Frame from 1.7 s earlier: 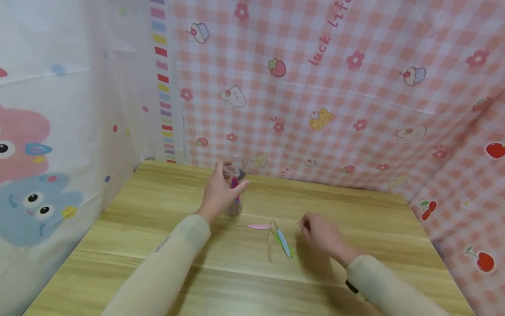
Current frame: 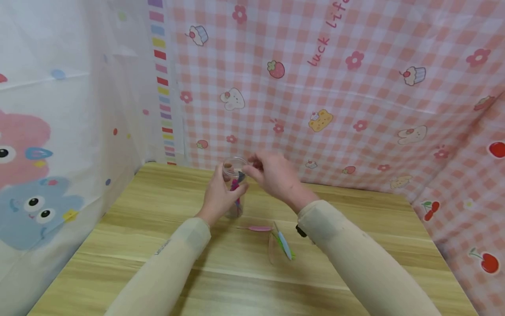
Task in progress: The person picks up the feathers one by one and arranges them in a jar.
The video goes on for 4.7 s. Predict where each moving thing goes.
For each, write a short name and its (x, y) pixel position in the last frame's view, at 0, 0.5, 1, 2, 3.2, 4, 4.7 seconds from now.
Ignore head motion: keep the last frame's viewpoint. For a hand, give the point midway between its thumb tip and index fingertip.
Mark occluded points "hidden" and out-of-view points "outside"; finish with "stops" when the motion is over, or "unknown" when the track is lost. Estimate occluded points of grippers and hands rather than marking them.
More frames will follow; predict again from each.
light blue feather-shaped tool: (284, 244) (284, 244) (278, 232) (244, 160) hidden hidden hidden
pink feather-shaped tool: (258, 228) (258, 228) (258, 228) (258, 228) hidden (273, 187) (251, 148)
right hand: (244, 165) (260, 176) (277, 230) (248, 150) (243, 227) (263, 192) (249, 146)

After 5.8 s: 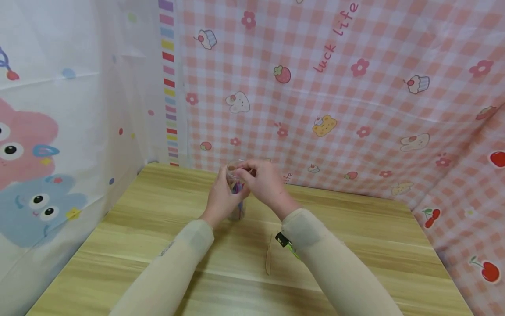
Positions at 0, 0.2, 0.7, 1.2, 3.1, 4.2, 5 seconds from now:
pink feather-shaped tool: (238, 175) (238, 177) (238, 179) (238, 187) hidden hidden hidden
right hand: (235, 170) (235, 172) (235, 171) (245, 162) unknown

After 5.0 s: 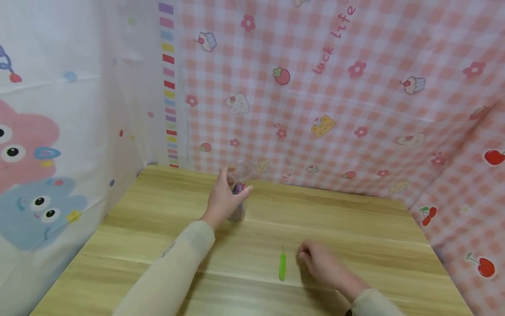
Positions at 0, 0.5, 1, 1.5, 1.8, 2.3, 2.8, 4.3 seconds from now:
green feather-shaped tool: (282, 265) (282, 266) (284, 270) (287, 273) (283, 269) (286, 270) (290, 273) (244, 174)
right hand: (294, 254) (273, 262) (279, 257) (283, 266) (281, 262) (288, 266) (290, 266) (247, 162)

